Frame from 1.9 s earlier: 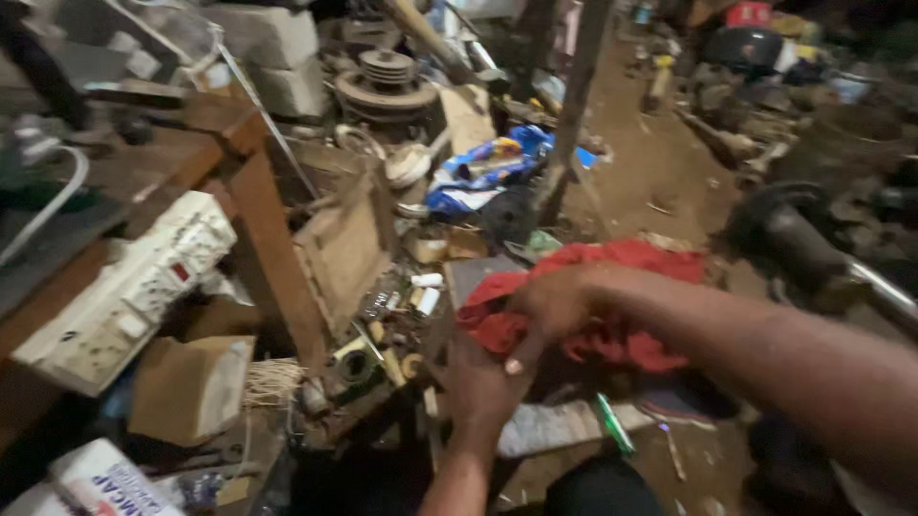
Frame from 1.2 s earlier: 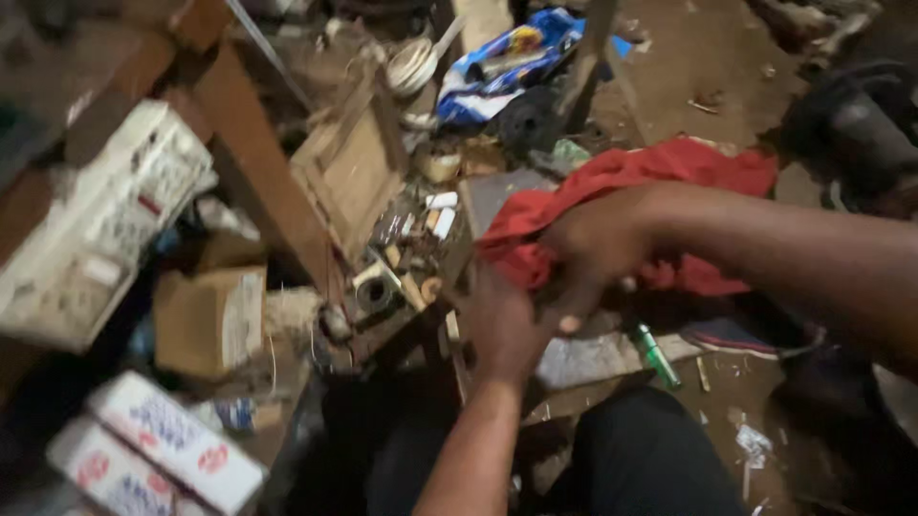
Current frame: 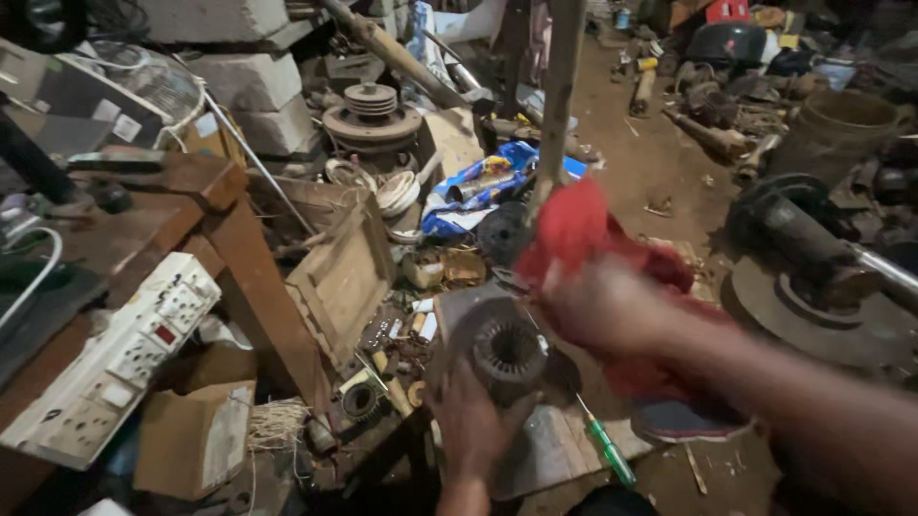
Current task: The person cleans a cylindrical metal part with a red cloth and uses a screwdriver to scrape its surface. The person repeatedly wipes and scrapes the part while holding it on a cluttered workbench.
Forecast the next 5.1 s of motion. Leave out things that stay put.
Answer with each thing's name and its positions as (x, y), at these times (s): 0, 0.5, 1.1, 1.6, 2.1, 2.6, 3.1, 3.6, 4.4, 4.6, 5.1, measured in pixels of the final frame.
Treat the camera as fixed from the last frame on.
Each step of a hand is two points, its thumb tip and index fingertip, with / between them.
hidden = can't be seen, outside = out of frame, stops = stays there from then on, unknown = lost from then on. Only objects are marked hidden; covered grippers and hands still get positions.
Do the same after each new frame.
red cloth: (610, 272) (595, 295) (531, 279) (625, 316) (646, 318) stops
cylindrical slotted metal stator: (506, 351) (497, 339) (502, 341) (506, 343) (496, 326) (497, 343) (476, 318) (471, 320) (476, 333) stops
left hand: (540, 396)/(461, 339) (536, 392)/(463, 343) (534, 385)/(494, 339) (536, 379)/(463, 323) (507, 311)/(443, 302) (518, 344)/(512, 314) (493, 266)/(489, 284) (477, 264)/(474, 273) (483, 283)/(486, 280) (490, 270)/(485, 281) (496, 276)/(495, 278)
right hand: (566, 295)/(565, 270) (576, 239)/(590, 250) (516, 384)/(509, 346) (632, 388)/(650, 360) (631, 386)/(652, 370) (665, 365)/(685, 354) (630, 389)/(646, 377) (634, 396)/(685, 362) (505, 318)/(502, 291) (511, 309)/(502, 289) (508, 302)/(511, 298)

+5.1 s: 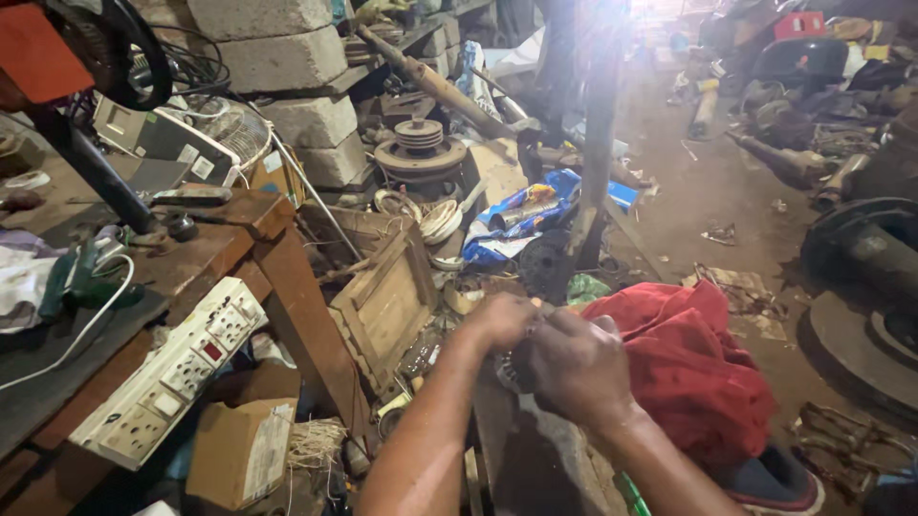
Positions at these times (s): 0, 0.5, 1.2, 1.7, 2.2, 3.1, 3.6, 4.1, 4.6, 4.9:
cylindrical slotted metal stator: (511, 364) (522, 362) (542, 376) (538, 376) (548, 392) (540, 390) (540, 391) (535, 392) (538, 378) (531, 378)
green-handled screwdriver: (631, 494) (631, 494) (655, 457) (643, 484) (673, 500) (655, 489) (668, 481) (616, 502) outside outside
left hand: (535, 310)/(535, 313) (526, 321)/(535, 319) (567, 341)/(553, 344) (569, 345)/(554, 332) (583, 352)/(552, 347) (572, 348)/(551, 345) (574, 350)/(550, 342) (565, 347)/(547, 343) stops
right hand: (540, 338)/(543, 335) (566, 364)/(561, 329) outside/(655, 453) outside/(693, 511) outside outside outside/(699, 506) outside outside outside

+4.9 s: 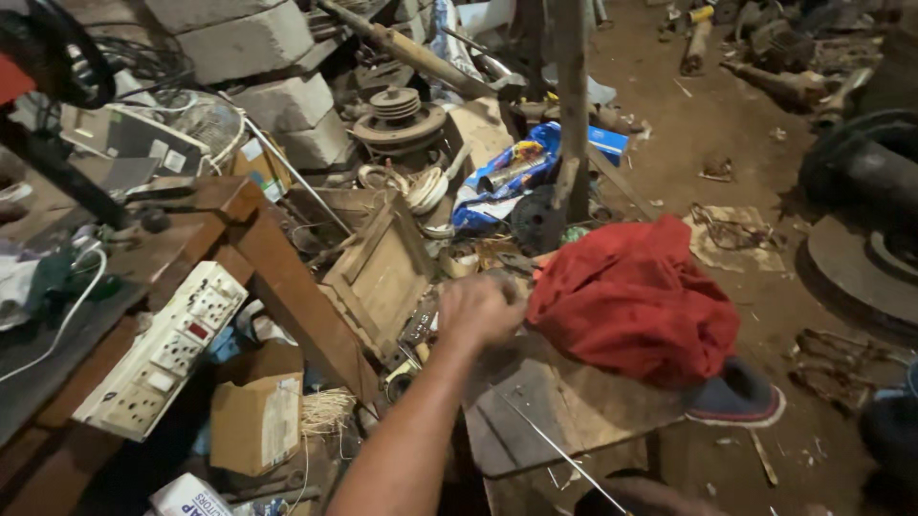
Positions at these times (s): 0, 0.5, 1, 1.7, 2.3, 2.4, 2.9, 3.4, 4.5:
green-handled screwdriver: (574, 464) (578, 456) (577, 458) (559, 460) (551, 445) (550, 457) (550, 460) (551, 455) (552, 445)
right hand: (636, 510)/(603, 476) (643, 497)/(610, 474) (626, 500)/(606, 477) outside/(588, 494) (597, 507)/(583, 508) (589, 497)/(577, 502) (585, 490)/(565, 500) (589, 494)/(569, 503) (580, 453)/(583, 494)

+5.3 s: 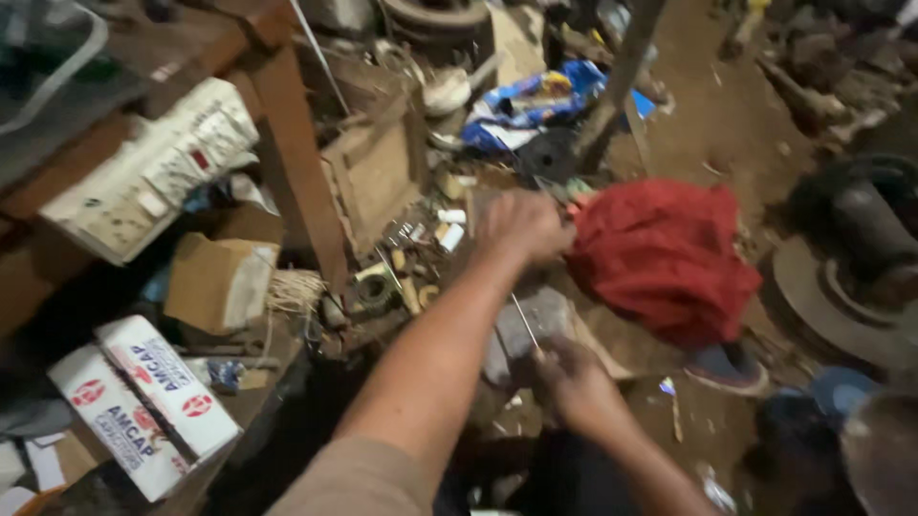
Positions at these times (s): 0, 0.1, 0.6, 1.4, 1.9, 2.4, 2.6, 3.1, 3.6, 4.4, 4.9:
red cloth: (660, 259) (660, 259) (660, 259) (660, 259) (660, 259) (660, 259) (660, 259) (660, 259) (660, 261) (587, 265) (671, 281)
cylindrical slotted metal stator: (534, 262) (539, 269) (538, 266) (536, 305) (546, 302) (551, 304) (559, 312) (565, 312) (560, 313) (538, 334) (563, 305)
green-handled screwdriver: (531, 337) (533, 342) (694, 349) (655, 327) (633, 326) (586, 301) (537, 253) stops
left hand: (572, 235)/(544, 231) (578, 236)/(551, 230) (563, 220)/(549, 197) (568, 246)/(556, 232) (580, 350)/(498, 265) (580, 343)/(519, 268) (553, 314)/(515, 275) (537, 316)/(518, 282) (586, 357)/(517, 278) (567, 350)/(525, 279) (583, 338)/(543, 252)
right hand: (537, 363)/(539, 352) (547, 378)/(547, 364) (740, 431)/(748, 388) (655, 397)/(652, 364) (641, 408)/(644, 387) (644, 393)/(638, 342) (648, 380)/(648, 331) (686, 387)/(700, 348) (669, 220)/(675, 208) (567, 385)/(540, 331) (636, 381)/(599, 340)

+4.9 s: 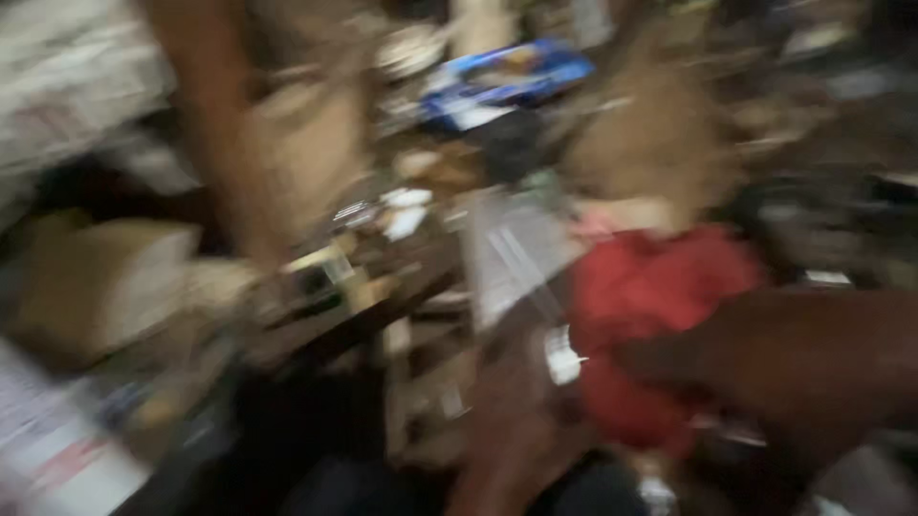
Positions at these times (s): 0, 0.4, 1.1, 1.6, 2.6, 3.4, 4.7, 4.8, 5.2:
red cloth: (660, 315) (644, 278) (635, 291) (640, 304) (665, 433) (663, 440) (673, 481) (672, 481) (674, 396)
cylindrical slotted metal stator: (567, 365) (572, 341) (555, 347) (557, 364) (596, 383) (554, 391) (545, 381) (543, 363) (545, 311)
left hand: (595, 406)/(534, 299) (608, 398)/(555, 296) (583, 430)/(532, 329) (602, 411)/(547, 305) (624, 429)/(603, 367) (582, 349)/(548, 286) (583, 303)/(567, 295) (571, 312)/(552, 314) (561, 280)/(547, 276)
right hand: (654, 447)/(595, 393) (657, 446)/(625, 416) (705, 446)/(608, 390) (642, 449)/(612, 396) (733, 376)/(700, 373) (750, 357)/(726, 352) (643, 507)/(580, 413) (619, 483)/(582, 435) (595, 353)/(544, 321)

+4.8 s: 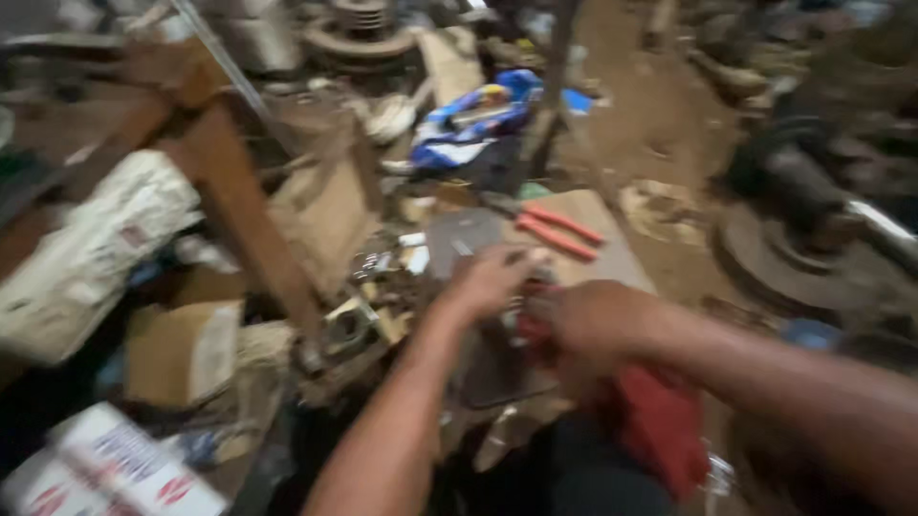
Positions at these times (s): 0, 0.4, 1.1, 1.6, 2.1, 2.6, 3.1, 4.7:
red cloth: (638, 401) (638, 329) (662, 335) (636, 384) (659, 408) (620, 380) (615, 347) (722, 330)
cylindrical slotted metal stator: (525, 315) (521, 271) (544, 298) (541, 315) (527, 301) (508, 306) (511, 297) hidden
left hand: (538, 268)/(533, 275) (524, 243)/(524, 243) (541, 264)/(546, 253) (578, 259)/(571, 259) (527, 257)/(527, 262) (509, 251)/(508, 252) (520, 243)/(514, 237) (605, 249)/(626, 195)
right hand: (575, 399)/(552, 368) (541, 295)/(513, 278) (546, 270)/(519, 325) (584, 358)/(570, 341) (581, 429)/(560, 370) (556, 347)/(548, 335) (548, 265)/(551, 258) (613, 222)/(599, 193)

